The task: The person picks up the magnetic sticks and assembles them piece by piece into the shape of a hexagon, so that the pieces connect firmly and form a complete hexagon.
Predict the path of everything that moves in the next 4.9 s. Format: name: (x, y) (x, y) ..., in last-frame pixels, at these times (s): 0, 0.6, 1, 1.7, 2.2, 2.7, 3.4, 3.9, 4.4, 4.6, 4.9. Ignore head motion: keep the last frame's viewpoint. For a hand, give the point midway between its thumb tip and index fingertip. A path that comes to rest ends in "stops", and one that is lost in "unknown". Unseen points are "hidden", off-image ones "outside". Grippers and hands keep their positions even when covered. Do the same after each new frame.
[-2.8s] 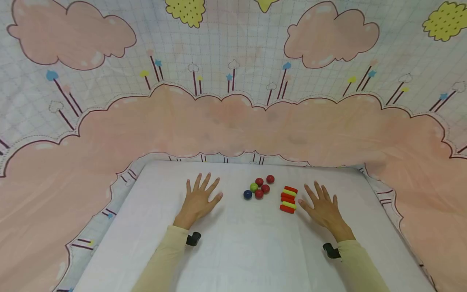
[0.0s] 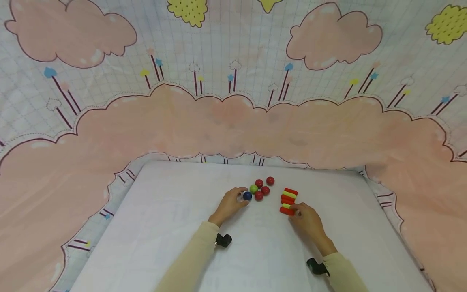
blue magnetic ball: (247, 195) (246, 198) (246, 200) (241, 206) (244, 213) (242, 214) (237, 219) (229, 218) stops
red magnetic stick: (287, 211) (286, 213) (285, 212) (267, 206) (256, 210) (256, 213) (248, 216) (240, 214) stops
left hand: (243, 195) (243, 198) (244, 200) (238, 207) (240, 212) (241, 214) (244, 218) (237, 215) stops
right hand: (285, 212) (284, 215) (282, 213) (265, 208) (254, 211) (253, 213) (247, 215) (259, 209) (273, 200) (272, 196) (265, 188)

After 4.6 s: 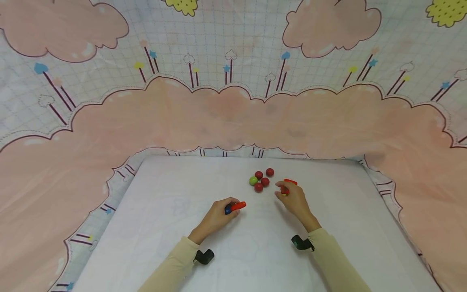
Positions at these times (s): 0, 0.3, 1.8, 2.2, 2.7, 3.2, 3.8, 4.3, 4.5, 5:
red magnetic stick: (239, 206) (237, 206) (241, 204) (242, 201) (244, 201) (243, 205) (237, 208) (231, 210) stops
red magnetic ball: (265, 182) (265, 182) (269, 183) (266, 186) (260, 192) (254, 198) (246, 203) (240, 205) stops
left hand: (235, 207) (235, 208) (238, 205) (238, 203) (242, 202) (243, 204) (244, 205) (239, 205) stops
right hand: (271, 188) (264, 181) (263, 182) (260, 186) (253, 193) (251, 196) (252, 201) (269, 200) (276, 199) (286, 197)

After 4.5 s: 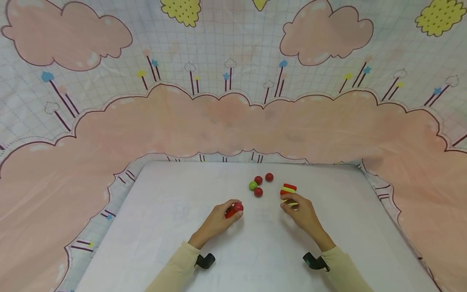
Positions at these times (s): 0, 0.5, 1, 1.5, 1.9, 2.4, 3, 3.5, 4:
yellow-green magnetic stick: (291, 204) (291, 204) (287, 203) (288, 203) (287, 204) (280, 201) (267, 207) (260, 210) (254, 213)
left hand: (237, 208) (236, 209) (235, 210) (235, 210) (236, 210) (238, 210) (241, 212) (244, 214) (244, 216)
right hand: (276, 202) (285, 201) (286, 204) (287, 205) (287, 204) (278, 201) (264, 206) (257, 210) (252, 211)

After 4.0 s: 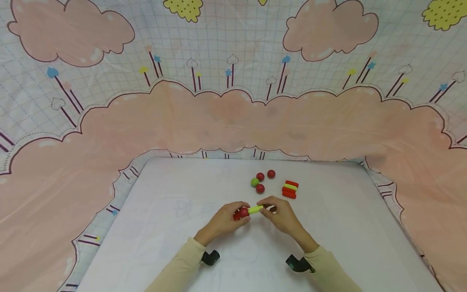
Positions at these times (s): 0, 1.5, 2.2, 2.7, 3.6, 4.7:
red magnetic ball: (244, 212) (233, 214) stops
yellow-green magnetic stick: (255, 209) (245, 209) (244, 209) (243, 209) (245, 206) (246, 206)
red magnetic ball: (260, 189) (260, 189) (260, 189) (261, 190) (261, 190) (258, 200)
right hand: (254, 208) (257, 188) (257, 190) (257, 190) (256, 190) (253, 202)

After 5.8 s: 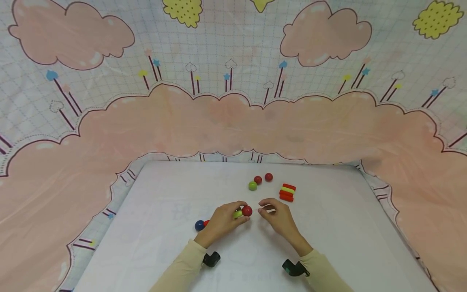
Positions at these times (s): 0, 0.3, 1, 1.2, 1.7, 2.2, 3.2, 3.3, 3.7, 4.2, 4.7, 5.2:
blue magnetic ball: (200, 225) (198, 225) (196, 225) (196, 226) (195, 225) (195, 225) (196, 224) (196, 224) (196, 225) (197, 225) (195, 226) (188, 228)
red magnetic ball: (247, 211) (245, 210) (244, 210) (243, 211) (243, 211) (244, 212) (243, 211) (243, 211) (244, 210) (244, 211) (242, 212) (236, 216)
red magnetic stick: (286, 198) (286, 198) (286, 198) (286, 198) (286, 198) (285, 198) (278, 197) (275, 196) (269, 200) (260, 208) (255, 210) (247, 212)
right hand: (254, 207) (264, 203) (282, 197) (285, 196) (286, 198) (285, 200) (278, 196) (276, 197) (268, 200) (259, 206) (255, 208) (247, 211)

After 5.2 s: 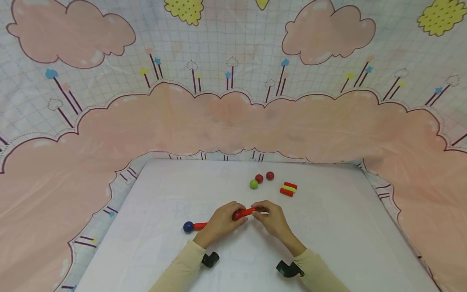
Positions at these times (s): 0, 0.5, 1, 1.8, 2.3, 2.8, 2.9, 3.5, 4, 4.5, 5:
green magnetic ball: (254, 184) (254, 184) (254, 184) (253, 185) (255, 187) (259, 187) (259, 187) (260, 195) (260, 202) (257, 206) (254, 208)
right hand: (247, 210) (250, 199) (251, 187) (248, 185) (250, 187) (254, 187) (255, 187) (257, 194) (256, 202) (253, 205) (251, 207)

